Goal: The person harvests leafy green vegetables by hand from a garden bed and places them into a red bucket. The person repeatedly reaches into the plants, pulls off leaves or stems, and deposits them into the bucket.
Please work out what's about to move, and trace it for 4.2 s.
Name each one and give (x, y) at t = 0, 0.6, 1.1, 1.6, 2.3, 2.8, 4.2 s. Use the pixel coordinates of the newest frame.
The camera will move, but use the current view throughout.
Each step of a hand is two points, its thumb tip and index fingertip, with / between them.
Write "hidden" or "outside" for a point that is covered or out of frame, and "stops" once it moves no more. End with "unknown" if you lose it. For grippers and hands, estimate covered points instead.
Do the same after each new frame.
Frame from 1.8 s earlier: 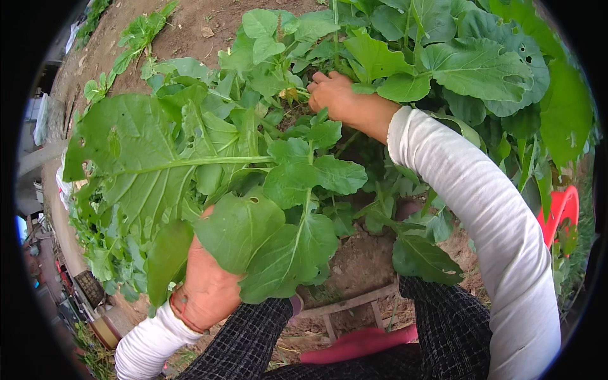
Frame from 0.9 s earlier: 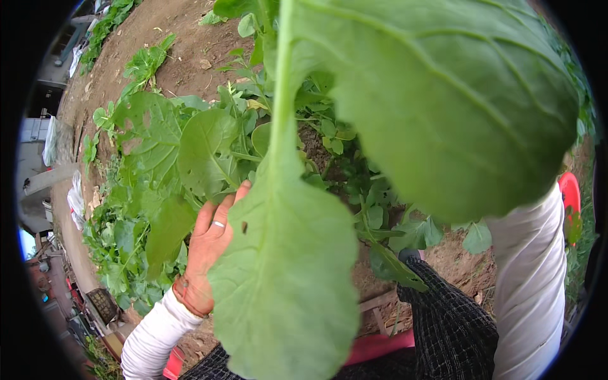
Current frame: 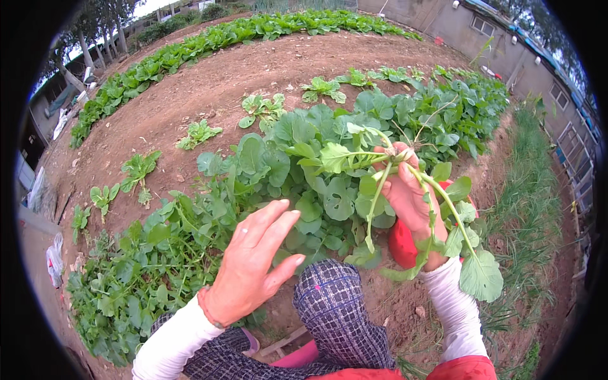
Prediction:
leafy radish plant with thin root: (404, 171) (402, 226) (417, 255) (412, 271) (450, 229) (446, 233) (446, 233)
curved leaf stalk: hidden hidden (331, 254) (331, 254) (331, 254) (331, 254) (425, 198)
left hand: (297, 261)/(296, 213) (388, 207)/(381, 198) (488, 259)/(482, 245) (477, 264)/(471, 228) (375, 264)/(370, 240) (370, 274)/(362, 258) (215, 319)/(247, 319)
right hand: (405, 165)/(395, 144) (427, 255)/(422, 241) (480, 256)/(466, 229) (459, 263)/(459, 229) (416, 236)/(423, 212) (340, 284)/(344, 268) (430, 207)/(426, 198)

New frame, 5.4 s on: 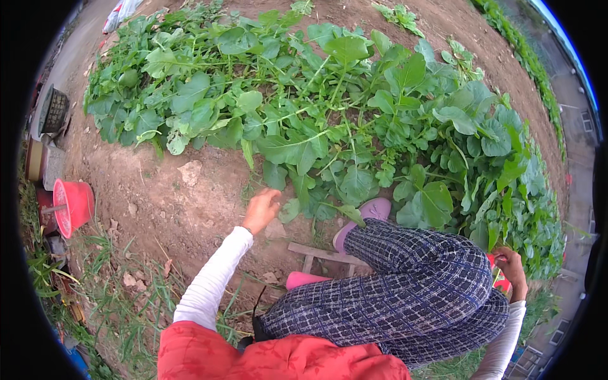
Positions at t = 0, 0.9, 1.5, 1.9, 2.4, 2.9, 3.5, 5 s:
left hand: (275, 203)/(278, 193) (363, 219)/(377, 210) (315, 207)/(330, 193) (335, 176)/(345, 165) (376, 168)/(393, 161) (394, 162)/(413, 159) (376, 134)/(391, 131) (405, 132)/(421, 134)
right hand: (497, 264)/(496, 252) (477, 291)/(478, 281) (475, 280)/(473, 268) (459, 247)/(455, 234) (446, 204)/(442, 191) (463, 169)/(458, 163) (459, 161)/(456, 149) (447, 151)/(443, 143)

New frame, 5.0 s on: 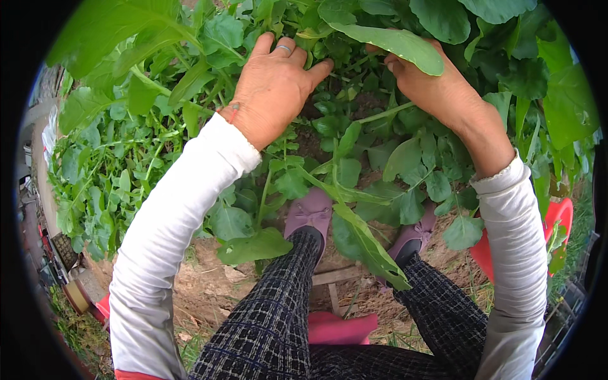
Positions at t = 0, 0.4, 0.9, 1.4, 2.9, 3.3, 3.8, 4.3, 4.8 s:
left hand: (287, 80)/(323, 61) (265, 75)/(304, 50) (274, 76)/(303, 55) (280, 75)/(305, 55) (286, 72)/(309, 55) (284, 73)/(309, 54) (286, 74)/(309, 55) (279, 79)/(308, 55) (375, 97)/(390, 87)
right hand: (393, 62)/(376, 49) (395, 60)/(372, 47) (380, 65)/(359, 59) (373, 62)/(358, 58) (380, 86)/(346, 70) (366, 47)/(345, 35) (382, 144)/(369, 117) (412, 52)/(384, 38) (388, 34)/(370, 32)

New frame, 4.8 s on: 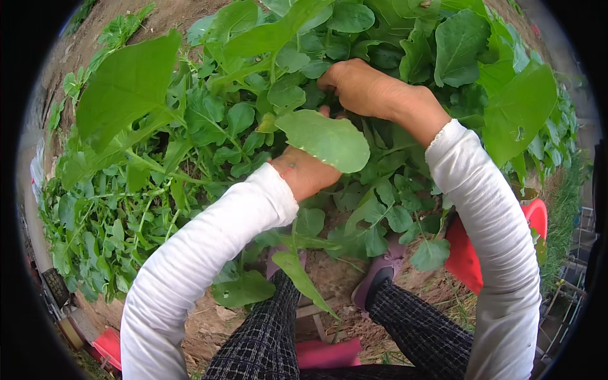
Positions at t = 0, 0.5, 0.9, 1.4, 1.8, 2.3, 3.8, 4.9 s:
left hand: (333, 153)/(346, 142) (304, 113)/(325, 98) (293, 114)/(315, 102) (277, 111)/(291, 102) (278, 114)/(287, 106) (280, 113)/(288, 107) (280, 113)/(289, 107) (336, 102)/(360, 89)
right hand: (343, 93)/(328, 91) (380, 142)/(368, 131) (373, 150)/(363, 143) (350, 145)/(337, 136) (334, 172)/(323, 160) (333, 150)/(324, 139) (364, 165)/(360, 149) (385, 172)/(374, 150)

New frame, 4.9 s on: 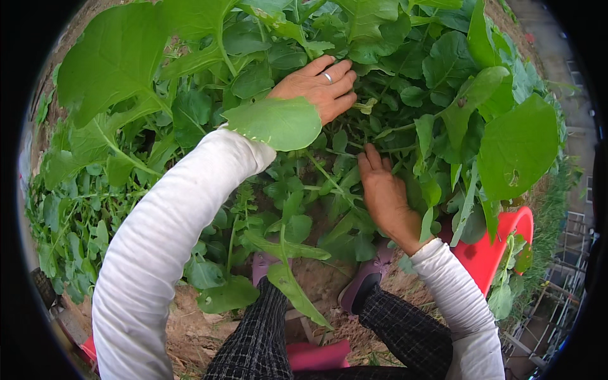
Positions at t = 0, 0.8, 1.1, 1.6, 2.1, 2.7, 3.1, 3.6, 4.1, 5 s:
leafy radish plant with thin root: hidden hidden hidden hidden hidden (364, 81) (376, 106) (503, 148) (564, 275) (503, 274)
left hand: (327, 105)/(353, 92) (326, 102)/(353, 88) (319, 104)/(349, 91) (324, 116)/(352, 104) (317, 110)/(346, 98) (326, 141)/(353, 125) (308, 203)/(335, 188) (281, 231)/(308, 216) (250, 248)/(272, 240) (307, 187)/(340, 172)
right hand: (373, 177)/(363, 154) (354, 119)/(354, 123) (346, 119)/(351, 123) (342, 120)/(351, 109) (354, 125)/(357, 121) (363, 130)/(363, 115) (379, 134)/(378, 122) (550, 174)/(539, 148) unknown

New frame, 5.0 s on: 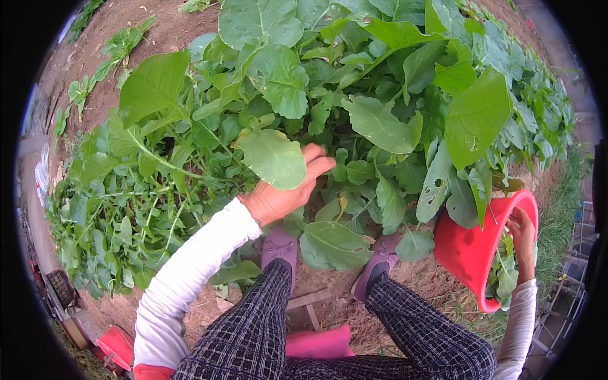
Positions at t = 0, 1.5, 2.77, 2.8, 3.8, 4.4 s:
leafy radish plant with thin root: (505, 261) (488, 247) stops
radish plant with broad blemished leaf: (282, 84) (282, 84) (282, 84) (282, 84) (282, 84) (273, 109)
left hand: (302, 176)/(328, 161) (273, 117)/(304, 98) (290, 122)/(313, 104) (288, 122)/(312, 103) (272, 129)/(295, 105) (261, 132)/(276, 107)
right hand: (509, 221)/(510, 209) (334, 168)/(327, 141) (335, 125)/(339, 119) (335, 125)/(339, 119) (336, 131)/(339, 123) (334, 134)/(339, 128)

